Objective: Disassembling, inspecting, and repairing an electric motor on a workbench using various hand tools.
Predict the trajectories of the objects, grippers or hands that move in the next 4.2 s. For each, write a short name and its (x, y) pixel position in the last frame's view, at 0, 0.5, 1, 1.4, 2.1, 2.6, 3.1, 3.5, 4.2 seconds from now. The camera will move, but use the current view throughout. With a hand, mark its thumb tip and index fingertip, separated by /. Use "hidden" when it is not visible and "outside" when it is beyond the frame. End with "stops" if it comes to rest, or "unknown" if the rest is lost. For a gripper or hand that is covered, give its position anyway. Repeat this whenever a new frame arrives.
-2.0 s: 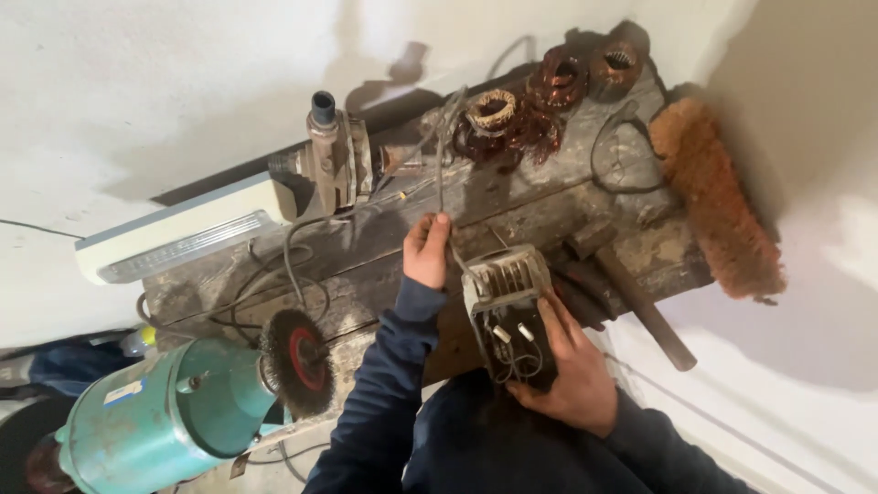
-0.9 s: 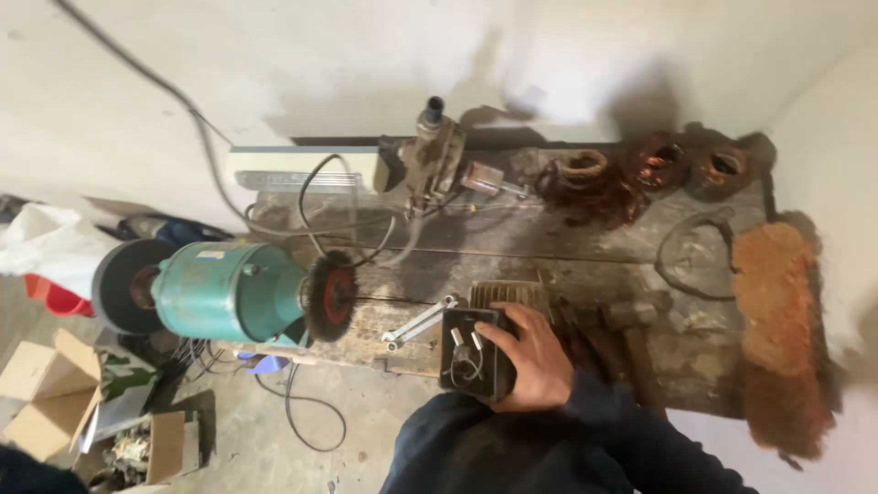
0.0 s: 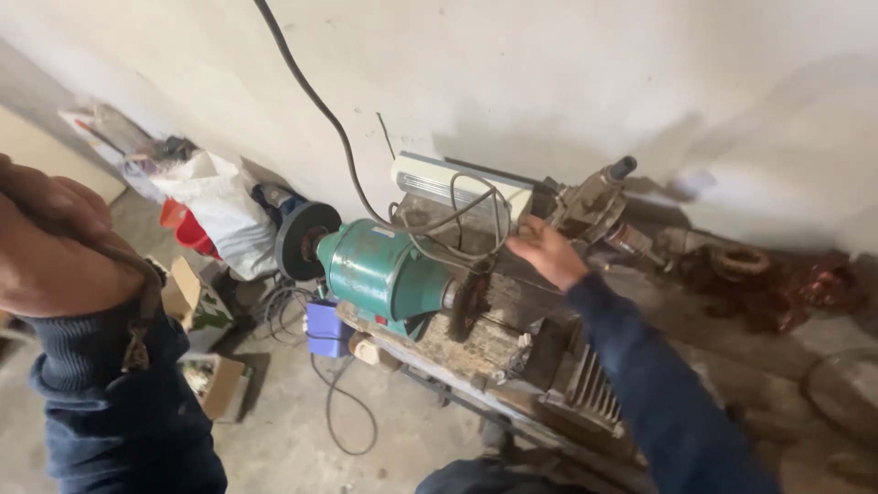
grey power cable: (418, 233) (357, 224) (259, 471) (327, 471) (435, 474) outside (437, 465) (412, 460) (389, 473)
left hand: outside/(59, 207) outside (257, 467)/(252, 455) (174, 469)/(183, 463) (435, 477)/(435, 447) (461, 467)/(469, 446) (412, 480)/(434, 474) (383, 489)/(390, 479) (302, 456)/(311, 449)
right hand: (513, 243)/(525, 220) (467, 158)/(464, 158) (376, 480)/(367, 476) (470, 457)/(466, 451) outside outside outside/(472, 491) outside/(469, 482) outside

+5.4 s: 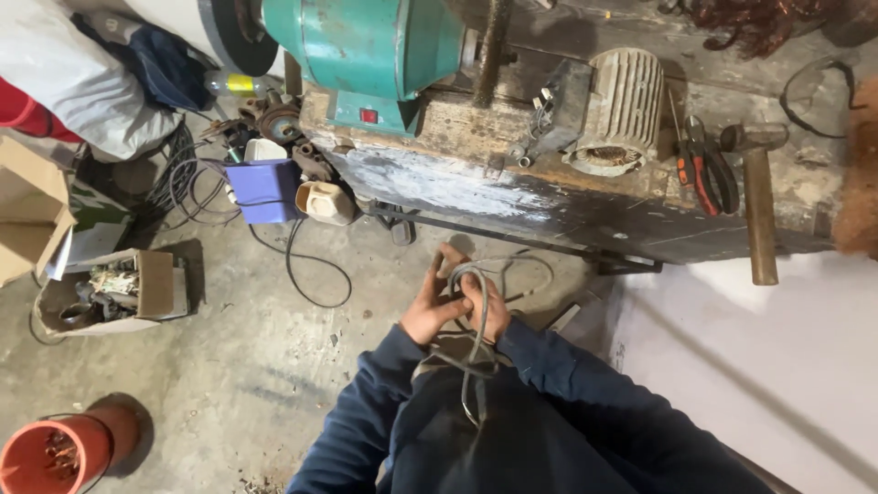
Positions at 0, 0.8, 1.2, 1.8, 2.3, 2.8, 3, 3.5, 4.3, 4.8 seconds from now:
grey power cable: (480, 309) (464, 297) (470, 284) (463, 296) (455, 294) (495, 266) (498, 266) (565, 270) (479, 316) (523, 249)
left hand: (463, 304)/(443, 257) (434, 294)/(438, 278) (453, 305)/(433, 272) (460, 307)/(463, 329) (449, 292)/(454, 281) (459, 314)/(456, 286) (461, 294)/(451, 270) (444, 381)/(444, 378) (417, 286)/(408, 274) (402, 377)/(403, 339)
right hand: (466, 275)/(447, 259) (497, 341)/(492, 312) (487, 297)/(508, 285) (477, 295)/(475, 248) (466, 299)/(469, 312) (572, 255)/(550, 279) (586, 245)/(560, 274) (526, 302)/(537, 298) (493, 324)/(500, 338) (562, 228)/(543, 253)

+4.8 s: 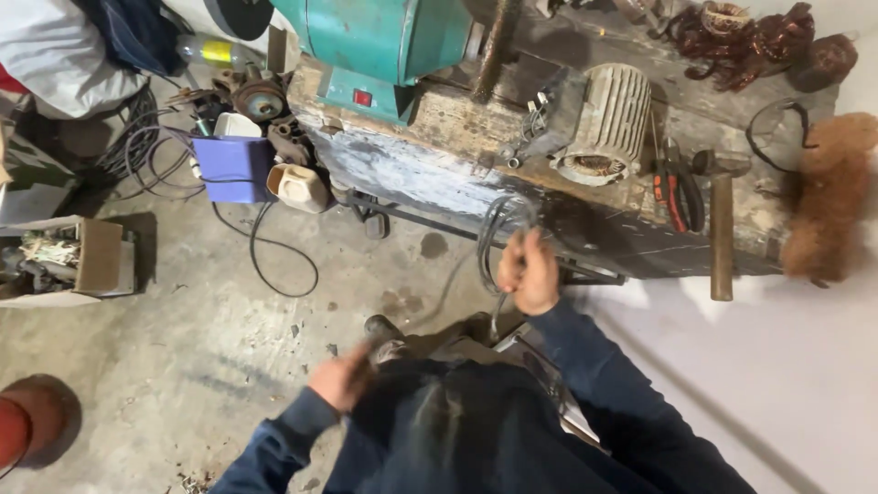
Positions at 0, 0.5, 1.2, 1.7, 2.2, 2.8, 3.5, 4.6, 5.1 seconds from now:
grey power cable: (502, 247) (471, 243) (429, 277) (392, 266) (417, 285) (436, 305) (417, 342) (371, 312) (362, 369)
left hand: (370, 368)/(374, 330) (398, 362)/(415, 340) (409, 268)/(415, 264) (393, 273)/(396, 293) (427, 315)/(421, 296) (449, 361)/(450, 347) (400, 374)/(412, 347) (366, 330)/(361, 317) (388, 398)/(368, 379)
right hand: (543, 229)/(522, 252) (477, 230)/(468, 250) (415, 323)/(422, 310) (423, 314)/(430, 286) (441, 302)/(437, 292) (427, 315)/(426, 303) (423, 345)/(421, 321) (398, 324)/(396, 311) (391, 361)/(356, 345)

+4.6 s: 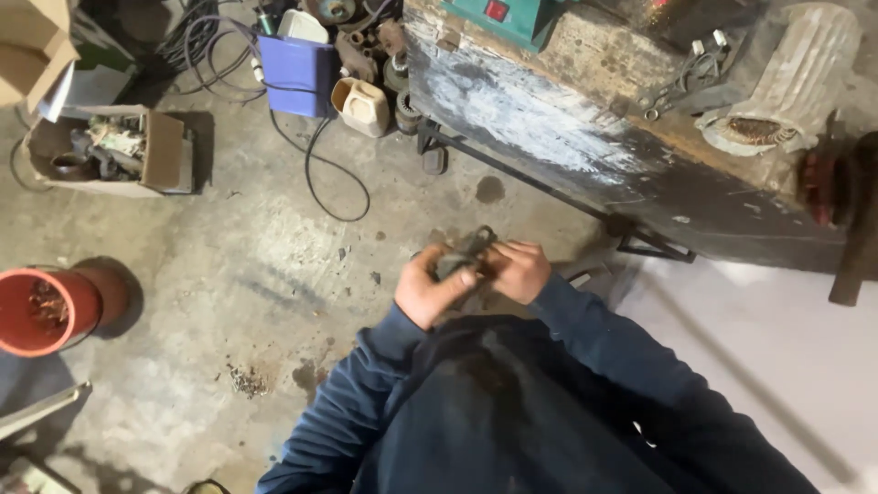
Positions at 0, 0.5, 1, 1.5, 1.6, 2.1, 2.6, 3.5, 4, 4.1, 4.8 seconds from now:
grey power cable: (466, 258) (475, 314) (351, 332) (176, 311) (149, 321) outside outside outside outside outside outside
left hand: (468, 278)/(460, 262) (500, 354)/(479, 331) (331, 402)/(297, 368) (133, 390)/(152, 376) (122, 376)/(133, 357) outside outside outside outside outside outside
right hand: (486, 273)/(488, 260) (506, 316)/(479, 297) (355, 326)/(321, 320) (161, 296)/(131, 292) (114, 309)/(94, 298) outside outside outside outside outside outside

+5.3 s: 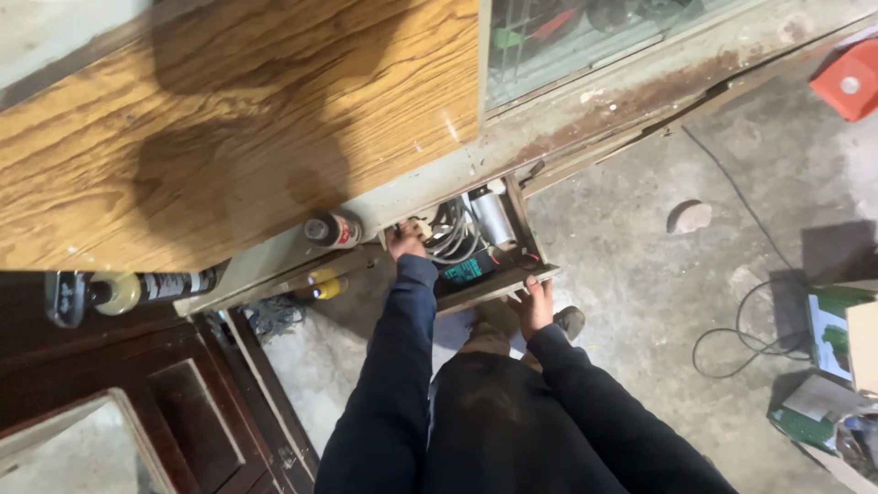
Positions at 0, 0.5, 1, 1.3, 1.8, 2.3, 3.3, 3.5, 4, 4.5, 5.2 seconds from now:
wooden cabinet drawer: (487, 285) (473, 272) (447, 219) (470, 226) hidden hidden hidden hidden hidden hidden hidden
left hand: (394, 188)/(385, 183) (405, 301)/(380, 281) (394, 262)/(397, 238) (520, 276)/(545, 245) outside outside outside outside outside outside outside
right hand: (532, 274)/(535, 258) (530, 249)/(539, 237) (490, 186)/(505, 181) (576, 307)/(596, 260) outside outside outside outside outside outside outside

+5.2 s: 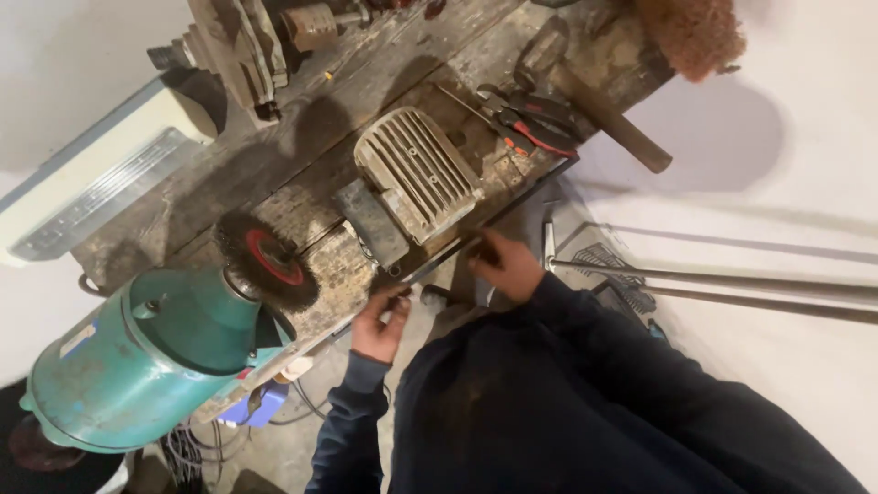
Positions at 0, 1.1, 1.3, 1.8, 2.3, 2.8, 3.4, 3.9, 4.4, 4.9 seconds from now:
ribbed electric motor housing: (412, 181) (388, 138) (383, 130) (407, 114) (418, 111) (401, 125) (428, 132) (443, 133) (443, 138) (435, 146)
left hand: (405, 304)/(403, 286) (339, 172)/(331, 194) (319, 159)/(319, 180) (413, 159)/(398, 170) (441, 148)/(425, 156) (410, 196)/(374, 180) (374, 171)/(365, 156) (402, 155)/(365, 125) (397, 158)/(370, 134) (429, 189)/(391, 172)
right hand: (475, 265)/(472, 231) (430, 110)/(417, 78) (410, 90)/(400, 66) (450, 63)/(433, 52) (465, 62)/(449, 55) (446, 66)/(435, 53) (477, 79)/(463, 67) (507, 88)/(483, 63) (491, 165)/(490, 125) (483, 129)/(459, 101)

